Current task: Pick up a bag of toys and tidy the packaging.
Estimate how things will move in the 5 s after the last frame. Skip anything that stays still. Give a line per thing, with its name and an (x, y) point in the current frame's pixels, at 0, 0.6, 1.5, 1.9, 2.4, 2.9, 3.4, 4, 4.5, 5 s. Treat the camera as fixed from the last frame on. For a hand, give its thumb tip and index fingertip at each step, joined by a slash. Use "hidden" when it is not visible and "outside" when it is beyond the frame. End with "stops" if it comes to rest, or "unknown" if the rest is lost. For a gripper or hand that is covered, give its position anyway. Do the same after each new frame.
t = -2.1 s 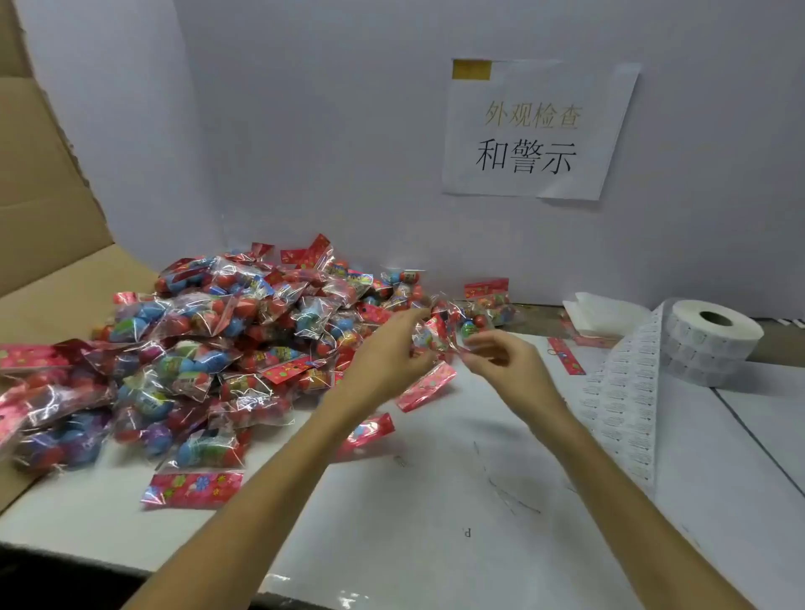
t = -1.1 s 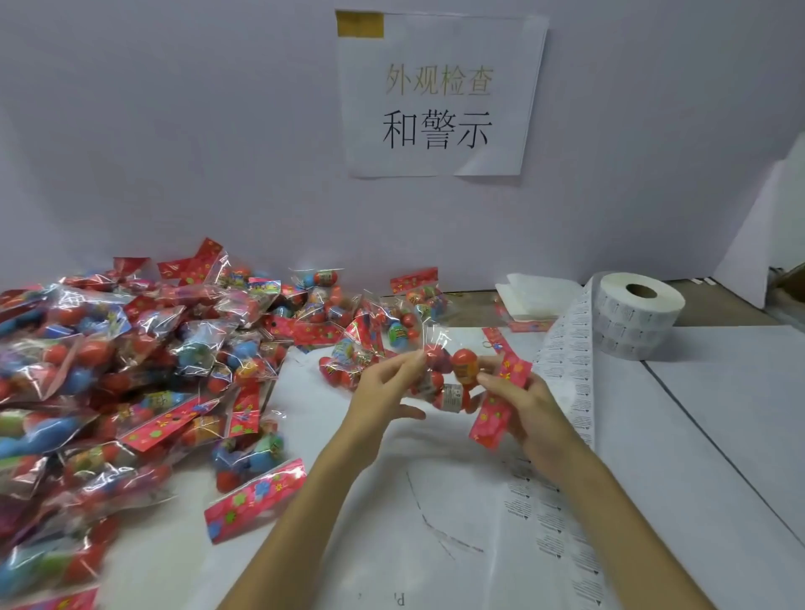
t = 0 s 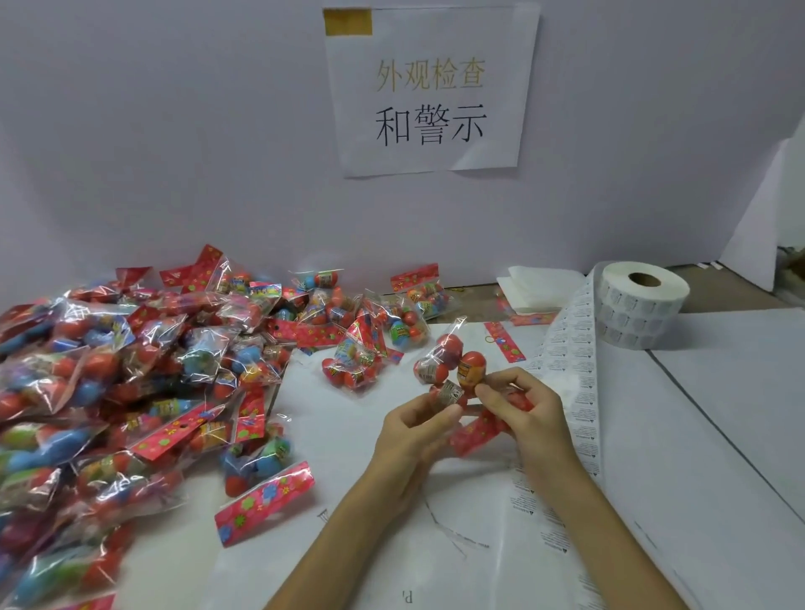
clear bag of red and green toy eggs with red header: (464, 384) (465, 389) (479, 381) (477, 383) (494, 396) (483, 406) (472, 422) (420, 403) (420, 387) (420, 387)
white label sheet strip trailing from a roll: (569, 400) (569, 400) (569, 400) (569, 400) (569, 400) (569, 400) (569, 400) (569, 400) (536, 423) (526, 407)
small white printed label: hidden hidden hidden outside outside outside outside outside (553, 596) (550, 511)
left hand: (464, 406)/(467, 393) (437, 412)/(444, 416) (413, 378)/(399, 350) (455, 416)/(448, 389) (475, 419)/(472, 407) (457, 402)/(464, 421) (446, 397)/(457, 407) (388, 372)/(366, 353) (432, 393)/(426, 366) (500, 462)/(515, 448)
right hand: (478, 390)/(482, 390) (473, 390)/(474, 374) (474, 387)/(468, 371) (463, 408)/(463, 376) (463, 429)/(463, 400) (482, 384)/(477, 385) (468, 392)/(464, 387) (574, 378)/(606, 360) (529, 392)/(522, 386) (545, 366)/(549, 335)

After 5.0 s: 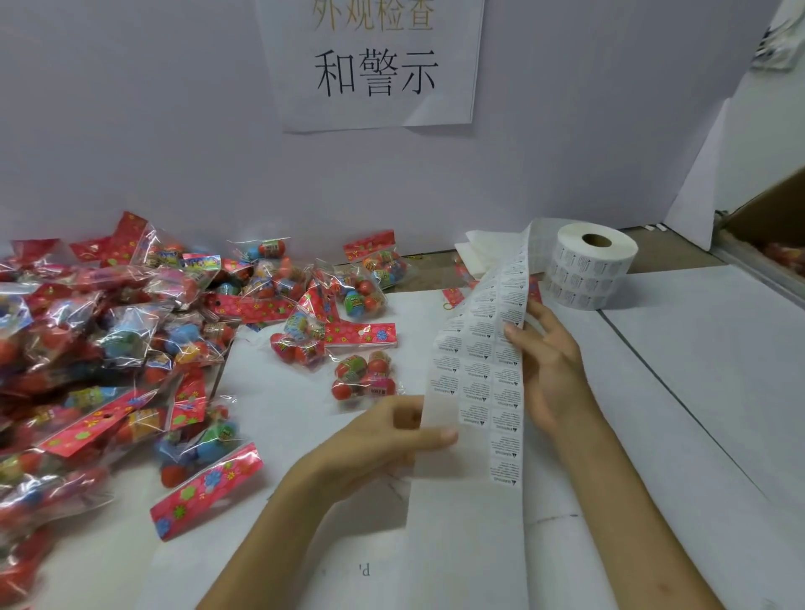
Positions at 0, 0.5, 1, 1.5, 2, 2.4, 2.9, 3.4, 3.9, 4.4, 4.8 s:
white label sheet strip trailing from a roll: (481, 371) (434, 358) (415, 352) (419, 349) (467, 364) (462, 326) stops
small white printed label: (504, 473) (458, 374) (444, 359) (440, 363) (526, 301) (441, 314) (412, 370) (416, 346) (426, 382) (427, 343) (450, 339)
left hand: (455, 428)/(471, 413) (418, 399)/(429, 384) (428, 400)/(433, 376) (418, 401)/(429, 373) (468, 473)/(436, 487) (399, 357)/(409, 365) (413, 378)/(414, 378) (406, 366)/(413, 340) (418, 377)/(418, 362) (413, 366)/(420, 347) (402, 361)/(394, 325)
right hand: (500, 329)/(505, 297) (485, 338)/(486, 332) (426, 384)/(435, 350) (429, 375)/(435, 364) (533, 306)/(524, 309) (438, 373)/(440, 319) (414, 396)/(405, 337) (438, 351)/(443, 343) (431, 394)/(435, 398) (432, 357)/(429, 357) (444, 344)/(445, 355)

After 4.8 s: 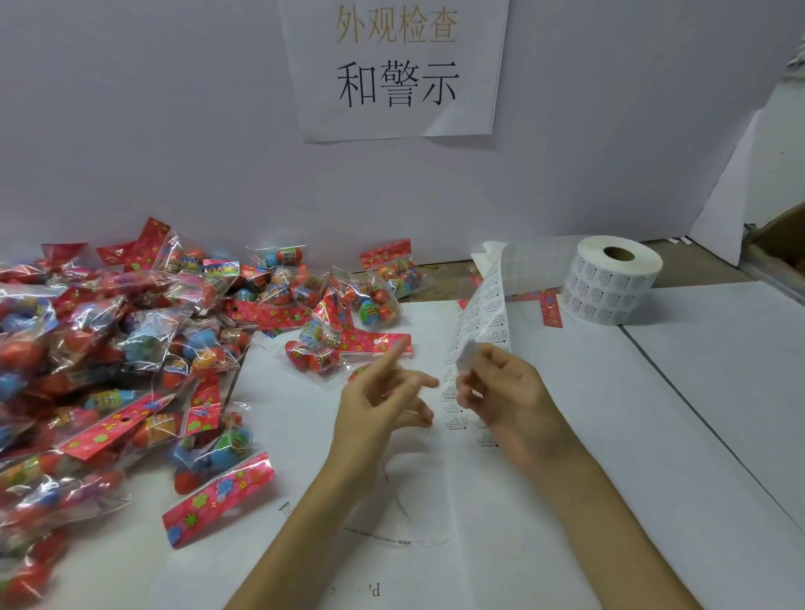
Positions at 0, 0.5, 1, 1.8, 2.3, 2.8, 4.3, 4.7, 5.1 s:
clear bag of red and green toy eggs with red header: (372, 361) (376, 376) (380, 343) (352, 337) (347, 335) (344, 335) (388, 348) stops
small white printed label: (468, 355) (441, 351) (451, 329) (408, 363) (404, 360) (398, 362) (438, 383) (438, 388) (434, 392)
left hand: (417, 374)/(409, 337) (364, 367)/(327, 347) (383, 370)/(369, 346) (388, 365)/(374, 344) (390, 363)/(380, 342) (390, 365)/(374, 342) (426, 384)/(414, 354) stops
right hand: (460, 358)/(462, 370) (435, 385)/(434, 360) (442, 372)/(445, 332) (441, 375)/(407, 376) (434, 381)/(404, 373) (428, 384)/(399, 376) (452, 367)/(436, 360) (441, 373)/(440, 359) (432, 377)/(436, 361)

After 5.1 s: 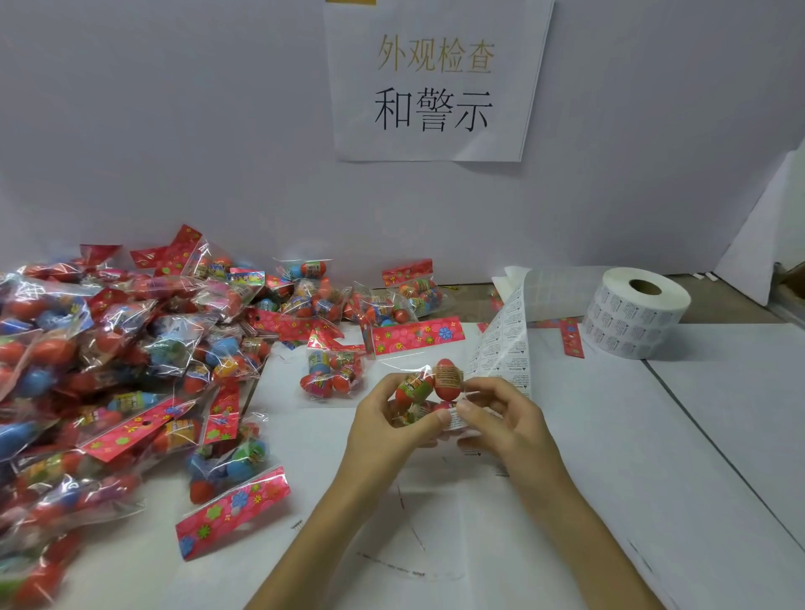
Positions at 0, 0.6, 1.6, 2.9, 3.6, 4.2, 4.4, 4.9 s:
small white printed label: (455, 418) (452, 416) (448, 412) (448, 434) (446, 418) (451, 416) (452, 417) (445, 413)
left hand: (452, 410)/(433, 379) (447, 407)/(432, 382) (450, 412)/(432, 382) (437, 419)/(425, 391) (429, 397)/(424, 387) (452, 424)/(426, 381) (449, 423)/(427, 381) (447, 416)/(428, 382)
right hand: (454, 401)/(458, 385) (455, 407)/(456, 387) (458, 406)/(452, 387) (445, 421)/(445, 393) (448, 404)/(446, 395) (454, 403)/(455, 399) (457, 406)/(456, 408) (453, 406)/(452, 390)

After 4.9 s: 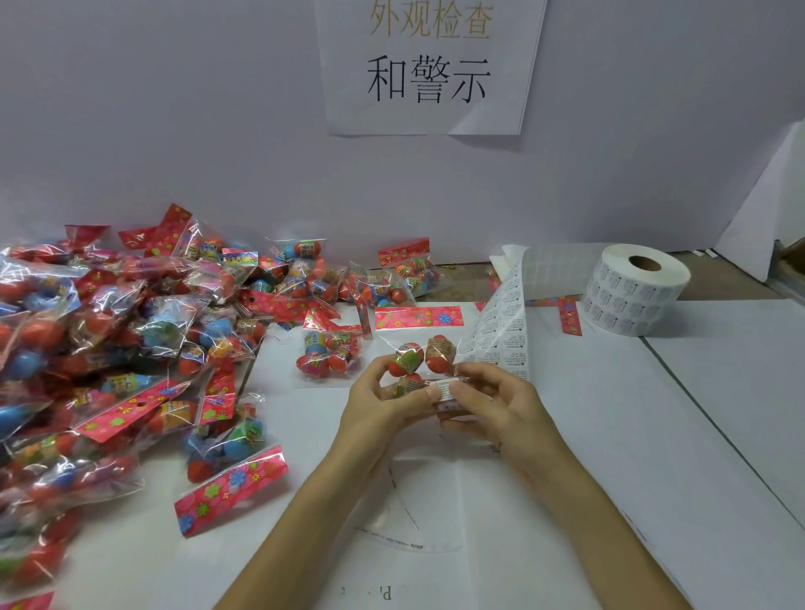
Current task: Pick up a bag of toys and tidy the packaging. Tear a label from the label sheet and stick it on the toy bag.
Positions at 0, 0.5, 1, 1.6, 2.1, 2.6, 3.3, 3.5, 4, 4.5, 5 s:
clear bag of red and green toy eggs with red header: (420, 362) (422, 360) (426, 361) (441, 369) (449, 391) (511, 397) hidden hidden hidden hidden hidden
clear bag of red, blue and pink toy eggs with red header: (330, 350) (330, 350) (330, 350) (330, 350) (330, 350) (330, 350) (330, 350) (330, 350) (325, 349) (333, 333) (428, 351)
small white printed label: (443, 391) (443, 391) (445, 391) (451, 408) hidden hidden hidden hidden hidden hidden hidden
left hand: (445, 393)/(425, 361) (432, 387)/(421, 360) (432, 388)/(425, 366) (447, 408)/(436, 371) (406, 397)/(429, 373) (424, 415)/(458, 369) (446, 417)/(462, 399) (428, 422)/(447, 396) (414, 408)/(420, 375) (414, 409)/(423, 386) (418, 360)/(419, 349)
right hand: (450, 384)/(449, 368) (450, 383)/(450, 366) (457, 382)/(452, 363) (464, 380)/(457, 379) (510, 348)/(464, 373) (530, 377)/(517, 357) (645, 337)/(631, 322) (543, 363)/(528, 355) (334, 372)/(330, 331) (344, 350)/(341, 336) (444, 393)/(433, 368)

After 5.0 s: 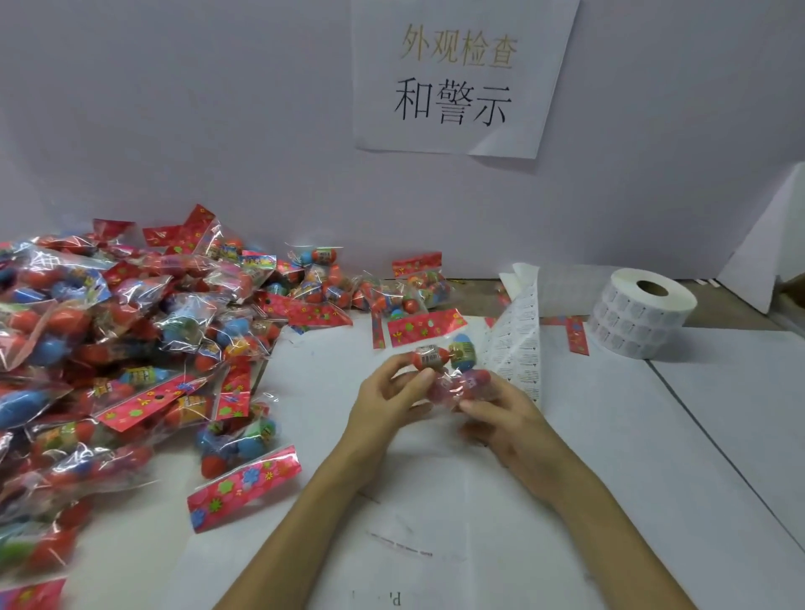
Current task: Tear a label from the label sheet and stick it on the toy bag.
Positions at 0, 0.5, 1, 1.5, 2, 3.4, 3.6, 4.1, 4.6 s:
clear bag of red, blue and pink toy eggs with red header: (443, 361) (447, 383) (452, 408) (455, 413) (456, 413) (405, 381) stops
white label sheet strip trailing from a roll: (516, 362) (516, 362) (516, 362) (516, 362) (516, 362) (526, 414) (523, 419) (473, 386) (477, 382)
left hand: (434, 369)/(433, 359) (433, 382)/(434, 371) (438, 384)/(445, 387) (438, 388)/(446, 389) (440, 385)/(448, 388) (494, 413)/(502, 446) (507, 481)/(512, 471) (471, 413)/(478, 405) (469, 418)/(480, 404)
right hand: (457, 403)/(446, 378) (476, 371)/(461, 373) (465, 386)/(461, 392) (468, 390)/(464, 394) (471, 387)/(467, 387) (549, 356)/(543, 341) (552, 351)/(557, 337) (477, 400)/(481, 388) (479, 398)/(485, 400)

